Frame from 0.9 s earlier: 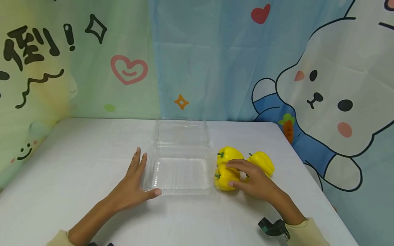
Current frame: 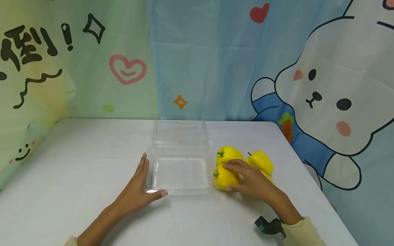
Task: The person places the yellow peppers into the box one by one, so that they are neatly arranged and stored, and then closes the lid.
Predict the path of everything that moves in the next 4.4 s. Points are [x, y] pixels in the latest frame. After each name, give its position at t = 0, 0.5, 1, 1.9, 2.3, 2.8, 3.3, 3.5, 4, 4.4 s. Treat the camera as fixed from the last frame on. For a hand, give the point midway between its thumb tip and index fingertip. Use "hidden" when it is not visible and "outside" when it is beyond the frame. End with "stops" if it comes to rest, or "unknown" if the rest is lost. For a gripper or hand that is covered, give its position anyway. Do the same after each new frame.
yellow bell pepper: [227, 178] [227, 177] [229, 175] [232, 167] [224, 164] [209, 166] [201, 173] [201, 176] [200, 177] [198, 177]
right hand: [228, 175] [229, 175] [232, 173] [238, 165] [230, 163] [216, 164] [207, 170] [205, 172] stops

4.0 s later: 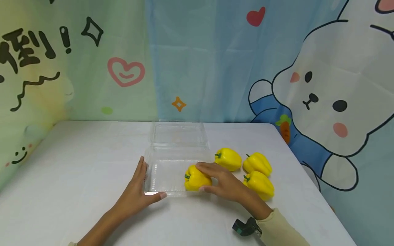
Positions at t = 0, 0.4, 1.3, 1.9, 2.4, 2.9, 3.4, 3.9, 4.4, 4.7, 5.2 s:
right hand: [203, 175] [202, 174] [202, 175] [203, 173] [204, 172] [213, 162] [222, 153] [228, 151] [229, 154] stops

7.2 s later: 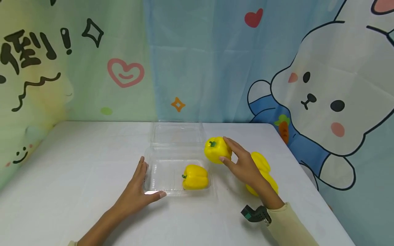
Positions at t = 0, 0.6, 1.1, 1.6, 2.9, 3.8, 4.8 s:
yellow bell pepper: [218, 150] [205, 148] [201, 148] [199, 150] [194, 158] stops
right hand: [226, 147] [213, 144] [208, 144] [205, 146] [199, 154] stops

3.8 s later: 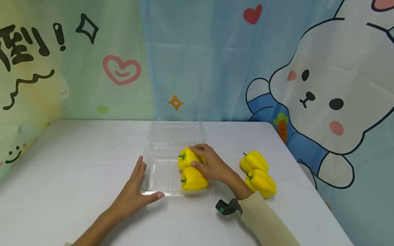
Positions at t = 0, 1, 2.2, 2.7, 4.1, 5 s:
right hand: [195, 154] [195, 154] [197, 150] [202, 144] [257, 160] [268, 172]

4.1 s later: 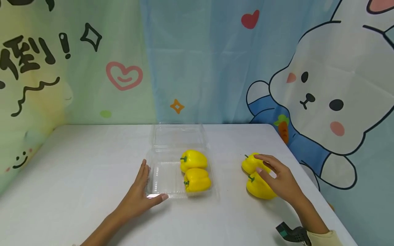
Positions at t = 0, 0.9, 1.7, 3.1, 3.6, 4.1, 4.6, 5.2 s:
yellow bell pepper: [262, 186] [262, 186] [261, 185] [246, 177] [234, 171] [227, 166] [217, 164] [203, 163]
right hand: [258, 161] [270, 174] [268, 181] [253, 173] [243, 168] [235, 163] [226, 161] [213, 160]

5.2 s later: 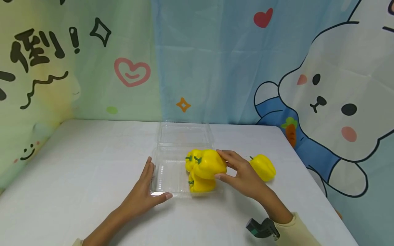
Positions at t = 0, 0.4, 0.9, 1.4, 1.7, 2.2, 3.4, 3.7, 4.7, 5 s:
yellow bell pepper: [210, 164] [200, 165] [184, 166] [174, 169] [172, 171] [172, 174] [174, 180] stops
right hand: [220, 161] [210, 162] [194, 163] [184, 166] [181, 168] [179, 171] [180, 175] stops

